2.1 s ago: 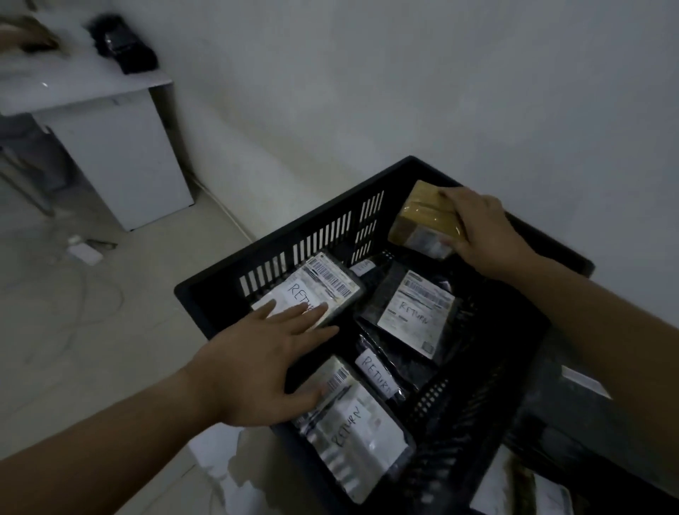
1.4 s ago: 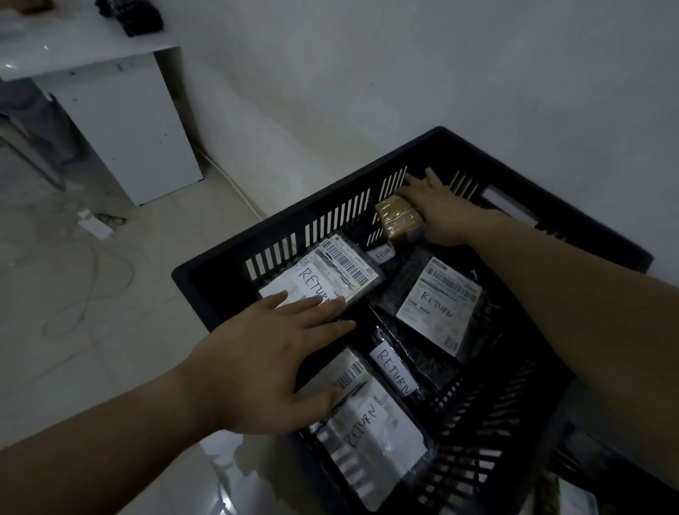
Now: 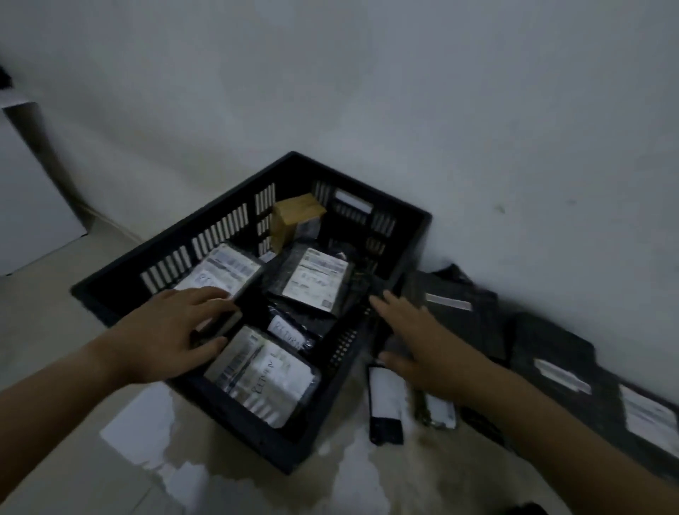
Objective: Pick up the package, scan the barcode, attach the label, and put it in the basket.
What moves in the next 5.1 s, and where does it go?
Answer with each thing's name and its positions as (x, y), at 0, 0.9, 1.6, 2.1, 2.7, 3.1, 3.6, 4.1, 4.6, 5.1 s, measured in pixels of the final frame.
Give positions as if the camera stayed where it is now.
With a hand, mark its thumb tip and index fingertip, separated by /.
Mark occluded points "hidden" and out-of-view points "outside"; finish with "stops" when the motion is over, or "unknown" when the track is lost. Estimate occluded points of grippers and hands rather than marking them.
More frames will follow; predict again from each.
black wrapped package marked B: hidden (642, 498) (611, 484) outside outside outside (499, 499) (526, 513) (521, 509) (515, 503)
left hand: (230, 339)/(231, 311) (512, 514)/(506, 473) outside outside outside (476, 486)/(484, 484) (457, 462)/(468, 458) (477, 472)/(488, 463) (472, 468)/(484, 464) (469, 465)/(480, 458)
right hand: (379, 349)/(373, 293) outside (620, 507)/(623, 476) outside outside outside outside outside outside outside

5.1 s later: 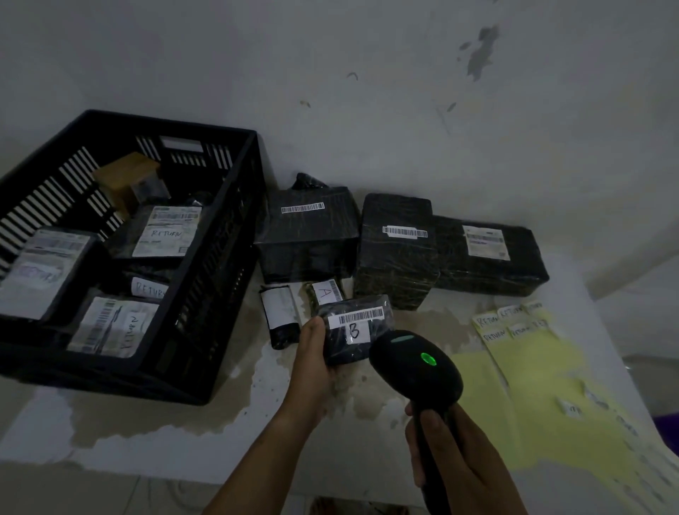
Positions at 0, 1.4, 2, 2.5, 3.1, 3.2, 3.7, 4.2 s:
black wrapped package marked B: (356, 329) (361, 371) (443, 389) (499, 395) (529, 373) (540, 371) (587, 385) (586, 387)
black handheld barcode scanner: (421, 391) (397, 358) (396, 370) stops
white handwritten RETURN label: (571, 409) (571, 409) (571, 409) (571, 409) (628, 385) (621, 387) (596, 392) (595, 398)
left hand: (319, 320)/(336, 313) (324, 353)/(342, 351) (410, 366)/(430, 367) (473, 379)/(483, 376) (506, 361)/(497, 358) (516, 356)/(500, 348) (594, 380)/(543, 350) (589, 386)/(552, 356)
right hand: (429, 416)/(401, 415) (381, 393)/(399, 357) (501, 439)/(511, 404) (578, 418)/(583, 405) (629, 388)/(637, 396) (628, 388)/(635, 400) (599, 386)/(618, 398) (600, 393)/(617, 397)

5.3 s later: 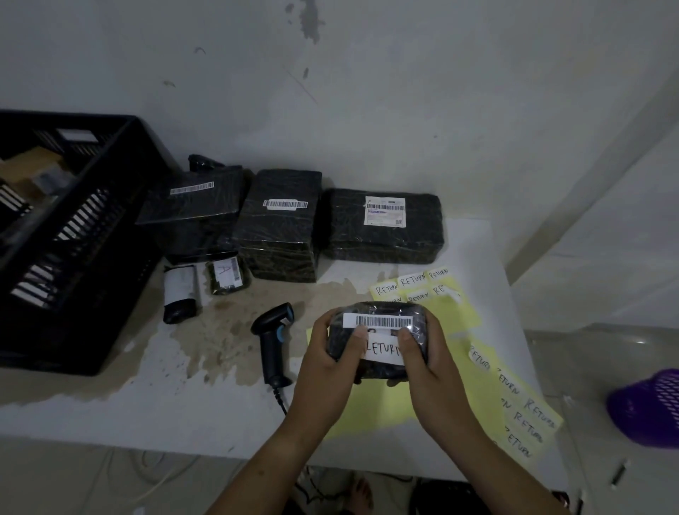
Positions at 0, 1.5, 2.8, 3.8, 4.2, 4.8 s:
black wrapped package marked B: (379, 340) (309, 318) outside outside outside outside
white handwritten RETURN label: (384, 348) (310, 327) outside outside (10, 214) (11, 215)
left hand: (367, 332)/(357, 312) (267, 302)/(277, 280) outside outside outside outside
right hand: (401, 332)/(403, 304) (332, 321)/(341, 278) outside outside (19, 210)/outside (6, 226)/outside

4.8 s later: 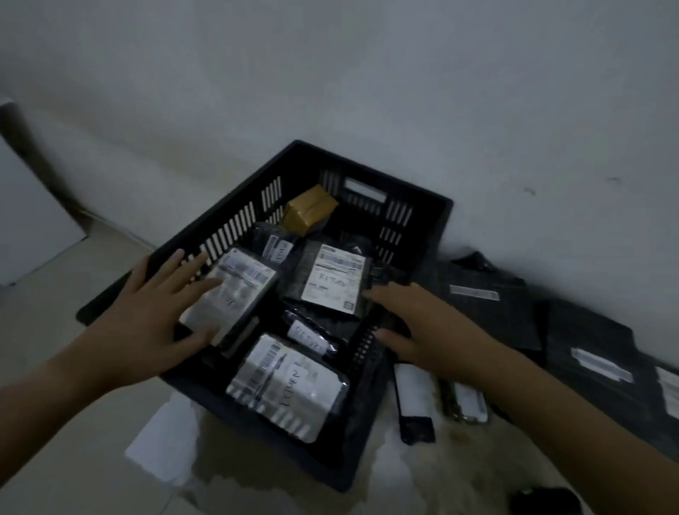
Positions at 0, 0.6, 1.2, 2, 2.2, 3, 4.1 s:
black handheld barcode scanner: (544, 501) (544, 501) (544, 501) (544, 501) (544, 501) outside outside
slim black package with white shipping label: (416, 401) (416, 401) (416, 404) outside outside (518, 495) outside
left hand: (217, 321)/(224, 277) (403, 362)/(407, 306) (406, 361)/(413, 306) (491, 455)/(481, 489) (504, 498)/outside (479, 478)/(493, 468) outside
right hand: (376, 328)/(362, 285) (455, 477)/(460, 440) (413, 433)/(423, 426) outside outside outside outside

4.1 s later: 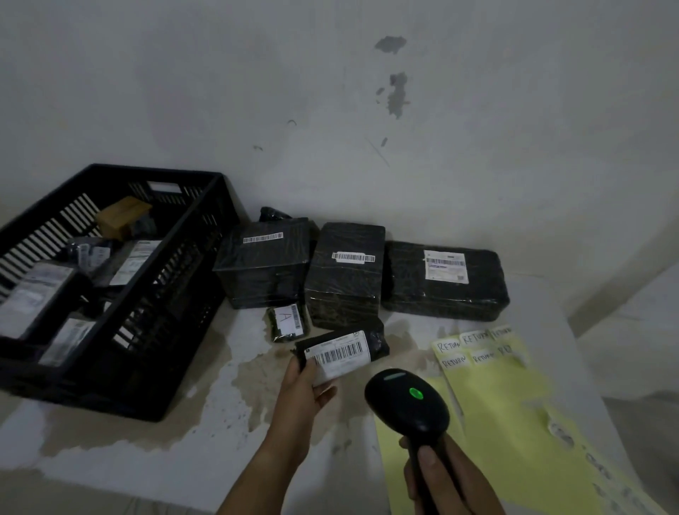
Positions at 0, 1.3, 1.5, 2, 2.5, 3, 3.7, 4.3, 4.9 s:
black handheld barcode scanner: (413, 423) (386, 412) (350, 405) (331, 412) (337, 396) stops
slim black package with white shipping label: (342, 351) (311, 347) (300, 367) (305, 371) (368, 394) (420, 406) (446, 392) (476, 379) (484, 383)
white handwritten RETURN label: (560, 433) (560, 433) (560, 433) (560, 433) (560, 433) (561, 431) (562, 434) (476, 404) (499, 391)
left hand: (312, 358)/(319, 340) (284, 358)/(290, 341) (269, 378)/(276, 364) (274, 377)/(285, 364) (337, 393)/(342, 371) (385, 407)/(395, 396) (414, 394)/(419, 381) (438, 386)/(444, 370) (457, 417)/(447, 366)
right hand: (413, 455)/(394, 442) (377, 454)/(380, 406) (347, 441)/(354, 395) (330, 426)/(344, 387) (401, 466)/(420, 425) (564, 441)/(578, 425) (567, 428)/(574, 443) (501, 405)/(504, 408) (517, 391)/(525, 396)

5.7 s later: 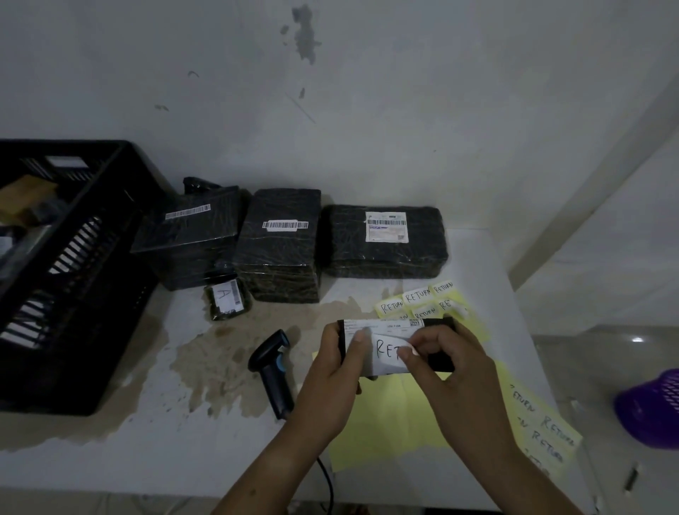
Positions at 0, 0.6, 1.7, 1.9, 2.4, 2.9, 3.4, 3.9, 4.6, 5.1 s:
slim black package with white shipping label: (395, 346) (398, 345) (400, 344) (394, 340) (343, 349) (179, 311) outside outside outside outside
white handwritten RETURN label: (389, 350) (392, 356) (391, 345) (388, 342) (339, 350) (182, 312) outside outside outside hidden
left hand: (359, 331)/(367, 330) (387, 340)/(375, 326) (365, 324)/(372, 334) (374, 329)/(368, 318) (293, 328)/(301, 349) (8, 322)/(34, 329) outside outside outside outside
right hand: (405, 350)/(410, 350) (401, 344)/(411, 343) (412, 334)/(426, 328) (401, 343)/(425, 316) (386, 344)/(381, 329) (231, 304)/(226, 296) (41, 265)/(40, 258) (10, 270)/outside outside (37, 316)/(28, 274)

